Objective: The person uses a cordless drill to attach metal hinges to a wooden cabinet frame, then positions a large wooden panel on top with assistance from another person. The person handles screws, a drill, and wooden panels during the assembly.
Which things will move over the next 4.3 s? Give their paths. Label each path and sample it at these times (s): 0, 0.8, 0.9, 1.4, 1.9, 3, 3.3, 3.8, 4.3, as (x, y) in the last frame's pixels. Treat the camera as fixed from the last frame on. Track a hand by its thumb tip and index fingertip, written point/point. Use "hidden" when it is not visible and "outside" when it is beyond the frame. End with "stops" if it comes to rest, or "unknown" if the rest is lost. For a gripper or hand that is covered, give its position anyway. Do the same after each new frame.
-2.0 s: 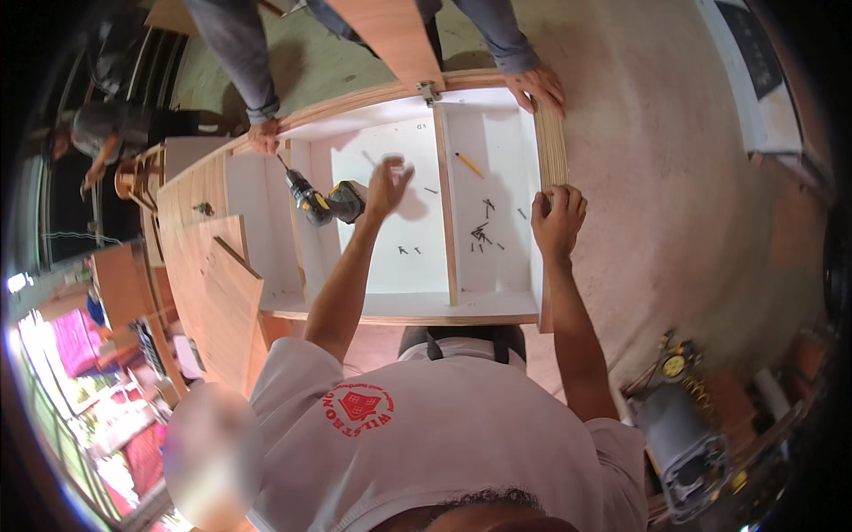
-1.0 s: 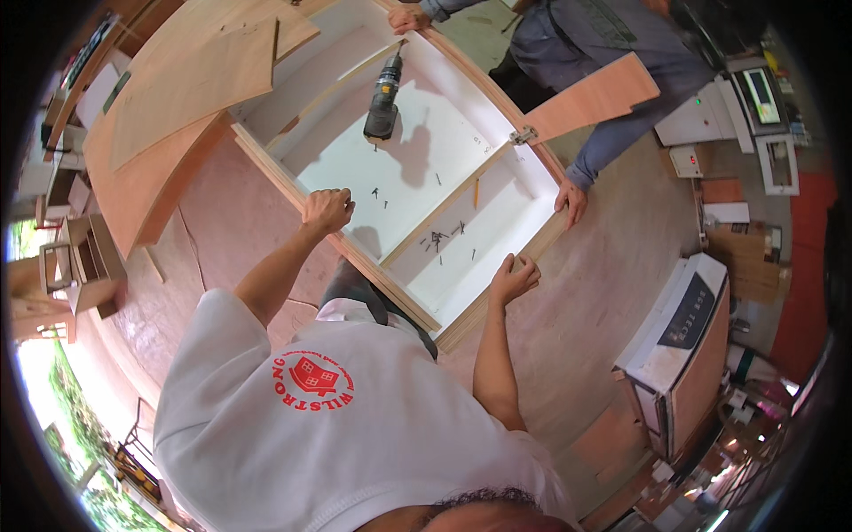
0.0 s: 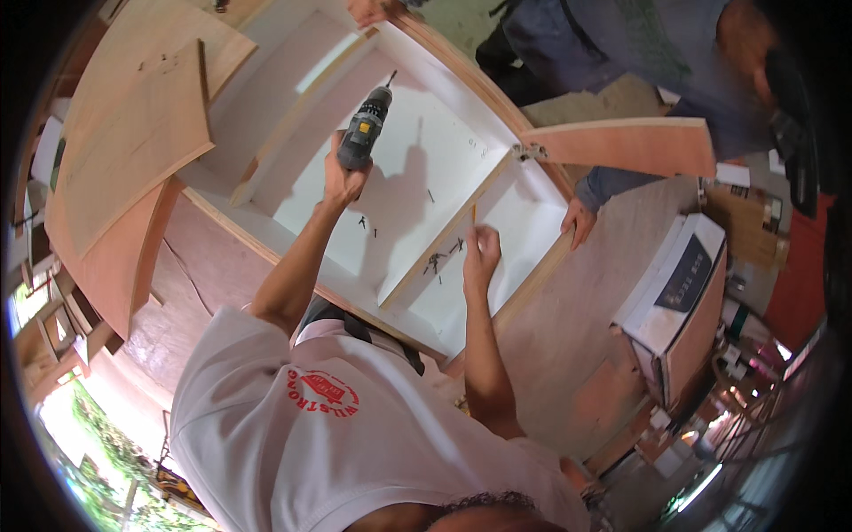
grey and yellow cordless drill: (363, 130) (464, 202) (465, 198) (467, 198) (468, 198) (461, 200) (460, 200) (456, 199) (467, 220)
left hand: (368, 155)/(353, 138) (457, 205)/(460, 193) (456, 200)/(460, 189) (456, 195)/(461, 185) (457, 195)/(459, 189) (452, 198)/(454, 192) (453, 196)/(455, 190) (446, 195)/(450, 188) (449, 215)/(456, 206)
right hand: (470, 230)/(474, 228) (491, 169)/(499, 163) (492, 165)/(501, 158) (491, 165)/(501, 157) (490, 163)/(500, 156) (525, 152)/(507, 146) (536, 146)/(523, 135) (530, 145)/(521, 138) (534, 178)/(529, 170)

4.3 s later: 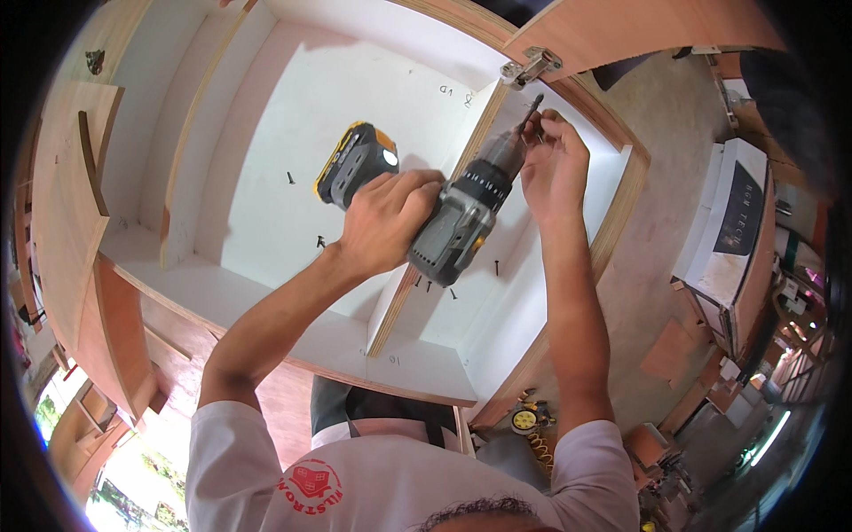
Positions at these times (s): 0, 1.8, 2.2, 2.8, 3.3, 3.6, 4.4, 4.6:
grey and yellow cordless drill: (447, 217) (486, 174) (476, 180) (464, 198) (380, 294) (198, 249) (207, 215) (214, 232)
left hand: (429, 211)/(433, 195) (451, 182)/(458, 166) (451, 184)/(456, 175) (452, 187)/(455, 180) (408, 257)/(405, 244) (257, 225)/(219, 219) (269, 247)/(251, 192) (258, 255)/(256, 205)
right hand: (552, 119)/(542, 108) (548, 91)/(515, 101) (550, 89)/(517, 94) (566, 81)/(541, 80) (541, 115)/(531, 126) (495, 222)/(492, 219) (465, 214)/(478, 207) (344, 184)/(358, 175)

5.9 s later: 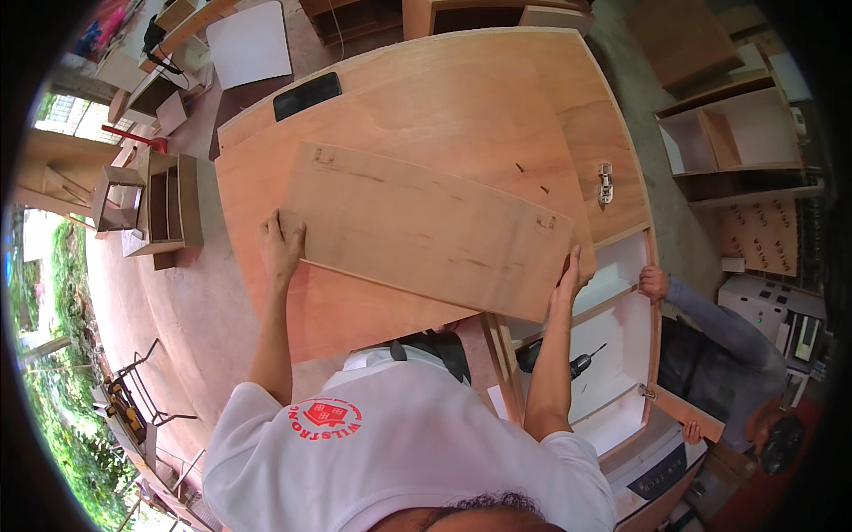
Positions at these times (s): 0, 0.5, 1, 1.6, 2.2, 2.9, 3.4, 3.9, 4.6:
rectangular plywood panel: (429, 230) (400, 233) (394, 224) (448, 229) stops
black smartphone: (307, 96) (307, 96) (299, 91) (340, 74) (551, 288) stops
metal cabinet hinge: (604, 185) (604, 185) (604, 185) (604, 185) (604, 185) (598, 177) (616, 242) (599, 424) (571, 471)
left hand: (300, 227)/(274, 212) (254, 167)/(231, 150) (287, 89)/(281, 82) (312, 76)/(311, 71) (544, 283)/(537, 278) (602, 182)/(586, 159) (598, 233)/(601, 236) (588, 407)/(584, 407) (559, 457)/(558, 453)
right hand: (576, 246)/(579, 250) (550, 241)/(543, 237) (522, 207)/(534, 201) (585, 301)/(592, 298) (586, 403)/(587, 400) (569, 402)/(570, 402) (562, 397)/(566, 396) (608, 433)/(604, 411) (581, 465)/(584, 453)

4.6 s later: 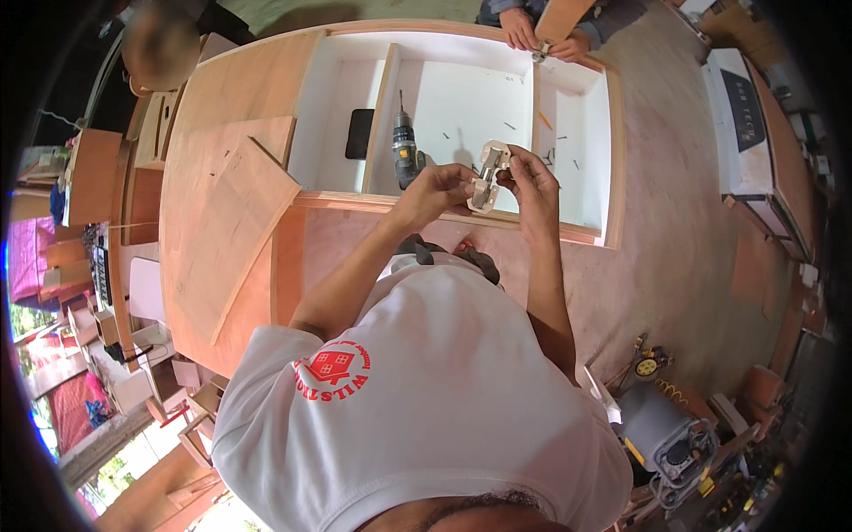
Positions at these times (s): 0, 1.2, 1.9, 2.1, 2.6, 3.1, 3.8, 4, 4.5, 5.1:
metal cabinet hinge: (489, 177) (378, 67) (382, 59) (387, 42) (393, 35) (390, 40) (394, 30) stops
left hand: (474, 188)/(478, 187) (372, 80)/(374, 79) (376, 72)/(376, 70) (382, 53)/(381, 51) (389, 42)/(388, 42) (385, 41)/(387, 43) (397, 41)/(388, 42) stops
right hand: (514, 159)/(505, 151) (556, 189)/(558, 191) (532, 115)/(534, 112) (458, 59)/(460, 53) (411, 40)/(410, 20) (408, 37)/(411, 17) (409, 34)/(417, 14) stops

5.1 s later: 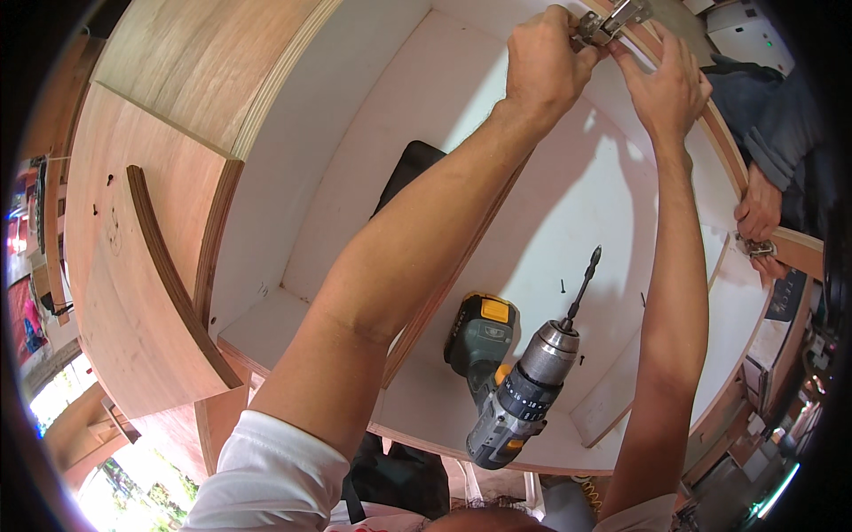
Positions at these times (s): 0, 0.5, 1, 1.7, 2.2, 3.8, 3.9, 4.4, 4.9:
metal cabinet hinge: (610, 24) (610, 20) (609, 22) (577, 39) (589, 31) hidden hidden (580, 16) (589, 24)
left hand: (599, 44)/(575, 34) (600, 43)/(574, 34) (603, 43)/(579, 31) (593, 48)/(570, 24) (597, 49)/(569, 32) (648, 408)/(648, 405) (643, 396)/(642, 394) (629, 368)/(628, 365) (626, 368)/(626, 365)
right hand: (614, 43)/(655, 24) (615, 44)/(653, 23) (614, 44)/(653, 23) (613, 52)/(650, 29) (618, 54)/(655, 31) (588, 32)/(627, 8) (600, 35)/(638, 13) (594, 35)/(628, 18) (607, 39)/(644, 24)

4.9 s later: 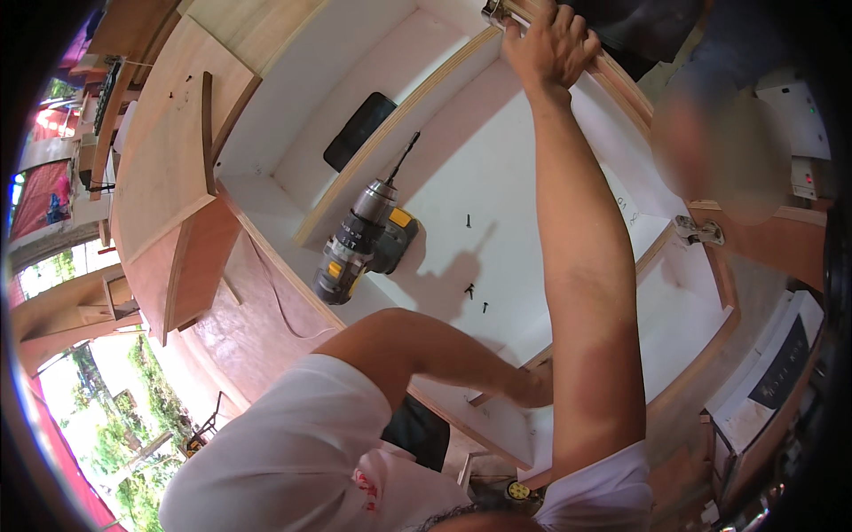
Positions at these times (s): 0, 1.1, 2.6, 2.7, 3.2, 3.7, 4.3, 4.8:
grey and yellow cordless drill: (362, 242) (362, 242) (362, 242) (362, 242) (362, 242) (374, 235) (375, 103) (390, 124)
metal cabinet hinge: (497, 11) (507, 10) (530, 9) (529, 8) (530, 10) (522, 6) (515, 8) (522, 5)
small black screw: hidden hidden (457, 148) (457, 149) (463, 135) (470, 130) outside (498, 11)
left hand: (552, 356)/(554, 355) (416, 189)/(417, 174) (440, 123)/(464, 136) (440, 123)/(465, 137) (354, 239)/(375, 204) (369, 282)/(393, 235) (433, 158)/(423, 130) (428, 145)/(434, 121)
right hand: (518, 22)/(548, 5) (519, 21)/(550, 5) (527, 27)/(566, 8) (528, 27)/(566, 8) (528, 28)/(566, 8) (522, 25)/(559, 9) (524, 30)/(555, 12) (526, 28)/(561, 7)

